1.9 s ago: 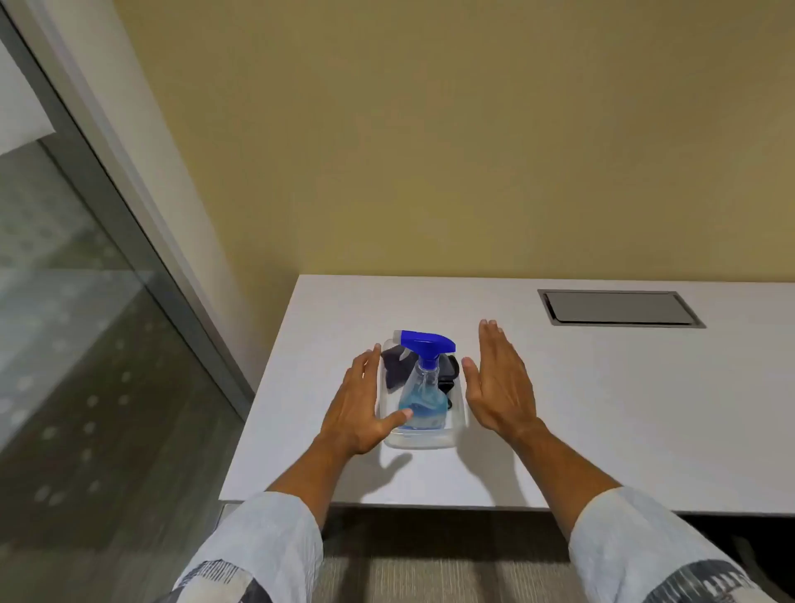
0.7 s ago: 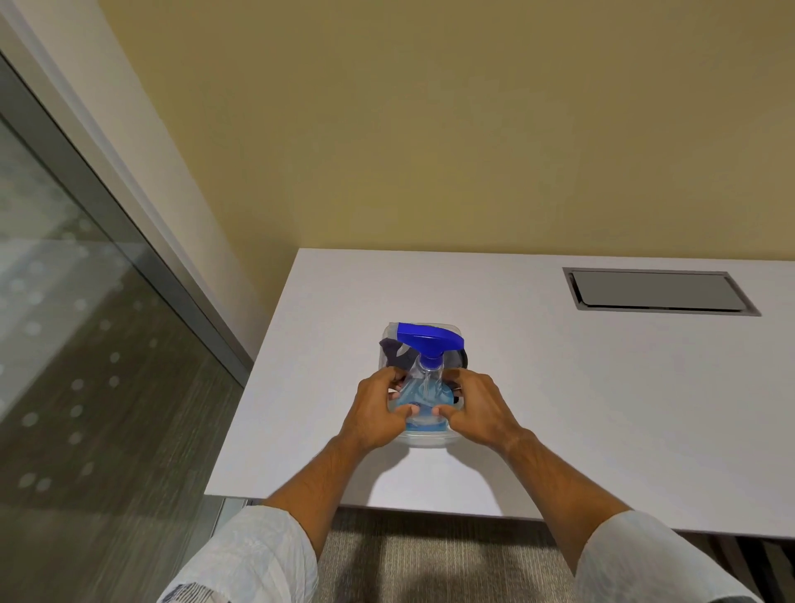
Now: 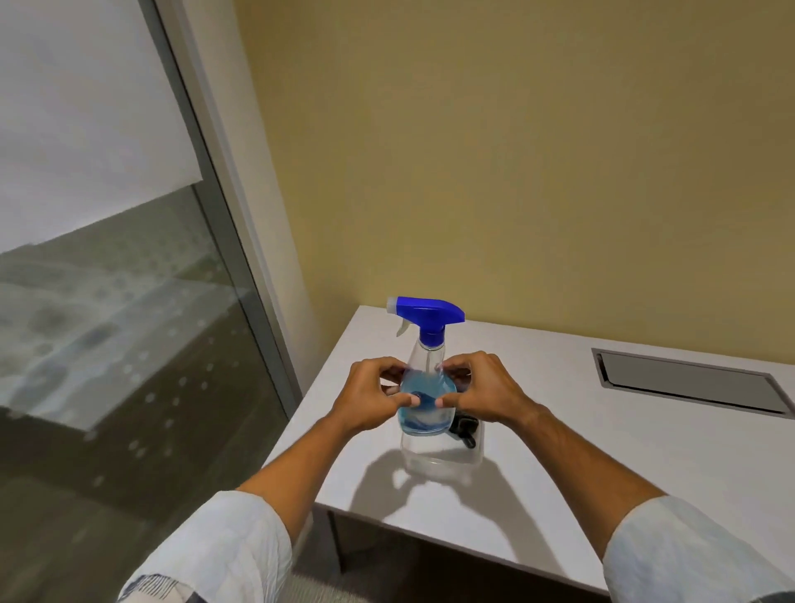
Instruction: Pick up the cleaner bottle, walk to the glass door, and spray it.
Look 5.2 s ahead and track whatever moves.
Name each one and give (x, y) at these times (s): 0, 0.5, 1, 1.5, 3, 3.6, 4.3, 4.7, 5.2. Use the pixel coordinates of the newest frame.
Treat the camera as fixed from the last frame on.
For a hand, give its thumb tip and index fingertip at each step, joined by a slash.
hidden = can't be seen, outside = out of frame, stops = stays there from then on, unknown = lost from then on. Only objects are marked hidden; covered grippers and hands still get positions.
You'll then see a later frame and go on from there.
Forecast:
blue spray cleaner bottle: (427, 373) (336, 400) outside hidden hidden hidden hidden hidden hidden
left hand: (417, 399)/(409, 373) (330, 432)/(322, 399) outside unknown
right hand: (436, 403)/(435, 373) (358, 430)/(353, 389) outside/(94, 602) unknown

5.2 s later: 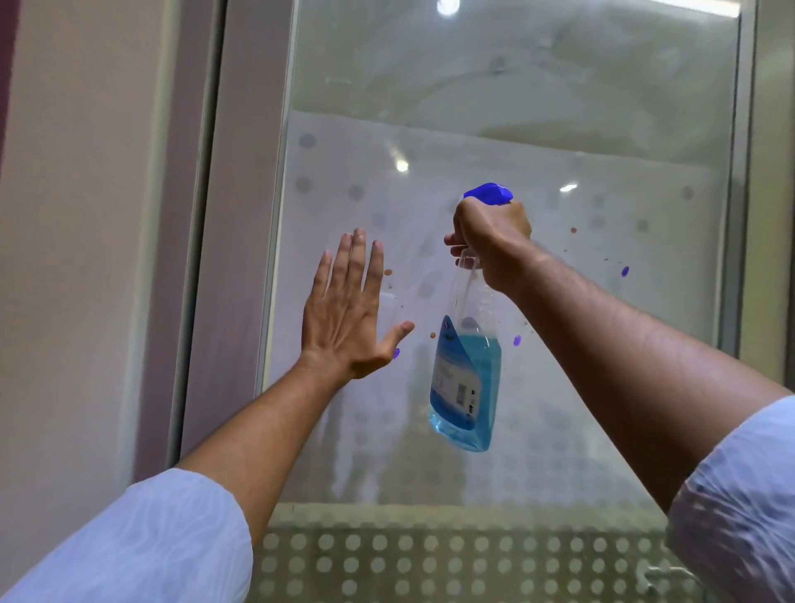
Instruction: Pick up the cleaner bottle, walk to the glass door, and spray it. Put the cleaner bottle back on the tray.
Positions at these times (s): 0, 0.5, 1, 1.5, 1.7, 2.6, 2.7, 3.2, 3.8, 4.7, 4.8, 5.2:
blue spray cleaner bottle: (470, 333) (508, 324) (633, 368) (733, 480) outside outside outside outside outside hidden hidden hidden
left hand: (410, 321)/(373, 242) (419, 321)/(382, 242) (490, 349)/(453, 268) (643, 468)/(601, 371) (755, 554)/(703, 461) outside outside outside outside unknown
right hand: (467, 225)/(461, 221) (512, 218)/(503, 215) (632, 263)/(621, 253) (708, 368)/(694, 346) (789, 432)/(768, 394) outside outside outside unknown

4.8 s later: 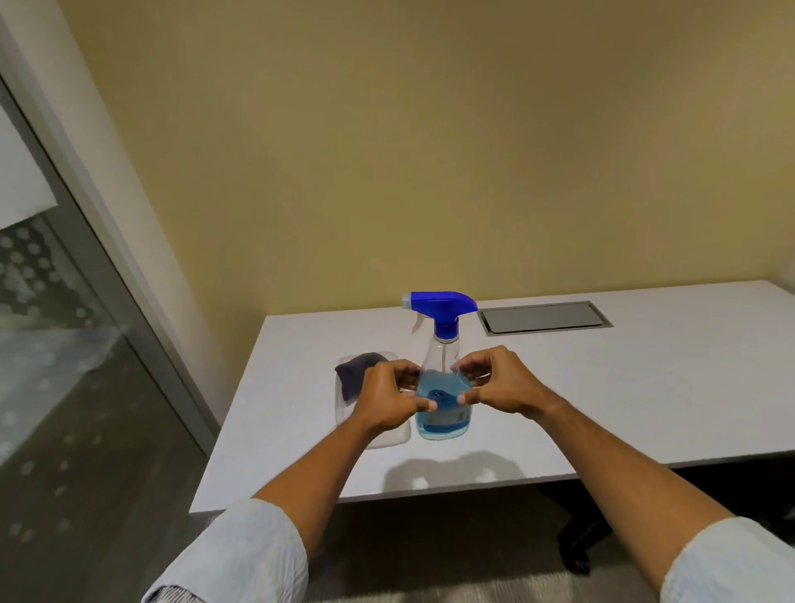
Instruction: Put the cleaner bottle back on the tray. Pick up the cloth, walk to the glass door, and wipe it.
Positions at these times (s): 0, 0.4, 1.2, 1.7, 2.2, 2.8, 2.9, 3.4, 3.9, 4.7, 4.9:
dark grey and purple cloth: (356, 372) (356, 372) (356, 372) (356, 372) (356, 372) (356, 372) (356, 372) (365, 366) (370, 370) (359, 352) (350, 346)
left hand: (436, 398)/(425, 373) (436, 390)/(427, 371) (432, 395)/(423, 380) (435, 392)/(418, 372) (426, 405)/(390, 368) (377, 402)/(342, 369) (372, 397)/(339, 363) (356, 377)/(348, 357) (350, 370)/(351, 364) (328, 329)/(339, 322) (322, 315)/(338, 303)
right hand: (459, 398)/(454, 373) (453, 390)/(453, 368) (446, 392)/(447, 373) (443, 390)/(449, 371) (425, 408)/(447, 377) (371, 401)/(390, 363) (367, 395)/(386, 360) (376, 367)/(383, 357) (382, 364)/(389, 361) (372, 355)/(376, 352) (361, 358)/(364, 351)

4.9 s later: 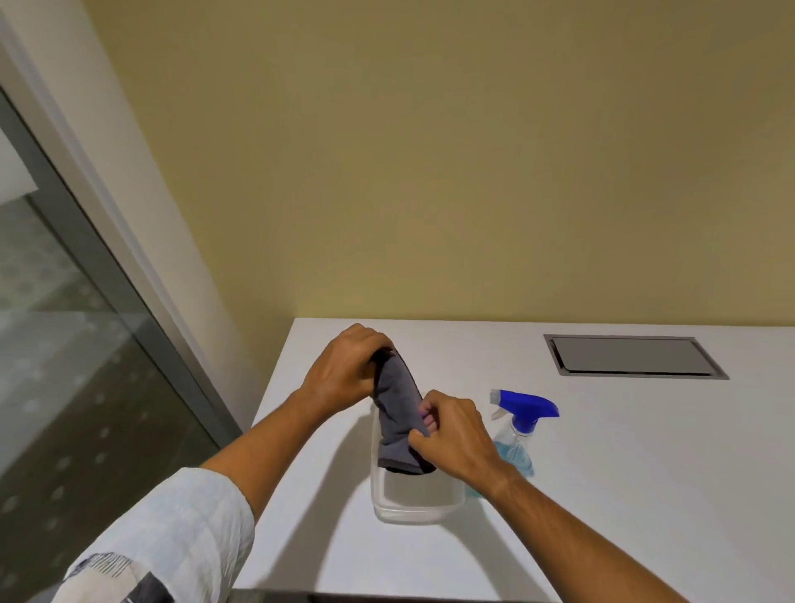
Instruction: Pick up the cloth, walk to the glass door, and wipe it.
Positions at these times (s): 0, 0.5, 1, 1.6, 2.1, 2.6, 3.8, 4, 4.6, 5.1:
dark grey and purple cloth: (400, 410) (417, 417) (410, 445) (434, 428) (434, 423) (408, 399) (172, 509) (91, 586) hidden hidden
left hand: (366, 365)/(388, 349) (401, 351)/(417, 350) (412, 360)/(424, 324) (422, 376)/(409, 344) (423, 381)/(383, 353) (355, 356)/(328, 340) outside outside unknown
right hand: (413, 430)/(418, 420) (430, 356)/(410, 315) (435, 372)/(415, 339) (450, 374)/(447, 356) (462, 374)/(469, 355) (449, 345)/(456, 330) (219, 414)/(222, 390) (131, 469)/(136, 449) unknown

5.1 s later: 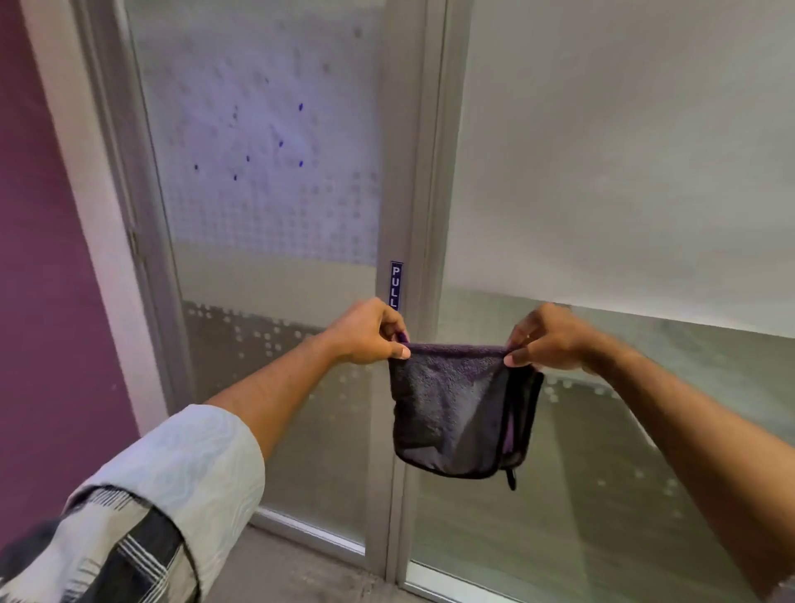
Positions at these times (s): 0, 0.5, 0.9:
dark grey and purple cloth: (461, 410) (242, 366) (184, 324)
left hand: (399, 355)/(397, 347) (190, 312)/(190, 307) (138, 278)/(137, 273)
right hand: (504, 363)/(506, 355) (285, 314)/(290, 307) (223, 279)/(225, 273)

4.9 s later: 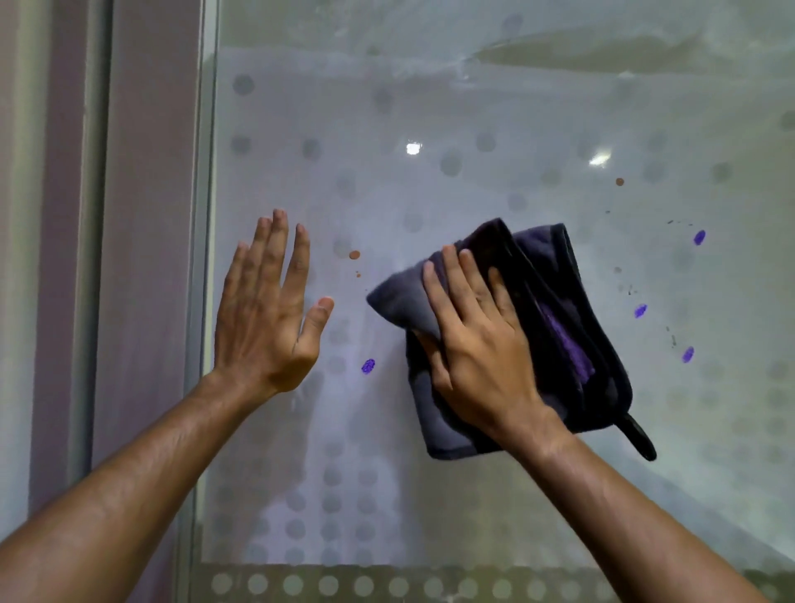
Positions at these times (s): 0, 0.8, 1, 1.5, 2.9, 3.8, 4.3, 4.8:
dark grey and purple cloth: (507, 341) (459, 364) (462, 319) (508, 404) (662, 357) (664, 387) (679, 267) (707, 317)
left hand: (325, 297)/(295, 224) (304, 305)/(278, 232) (305, 304)/(280, 232) (305, 305)/(278, 232) (366, 307)/(344, 231) (388, 303)/(363, 229) stops
right hand: (433, 328)/(439, 261) (395, 362)/(383, 301) (392, 292)/(407, 233) (436, 385)/(432, 321) (615, 299)/(653, 255) (607, 345)/(637, 285) (643, 192)/(683, 162) (687, 250)/(730, 218)

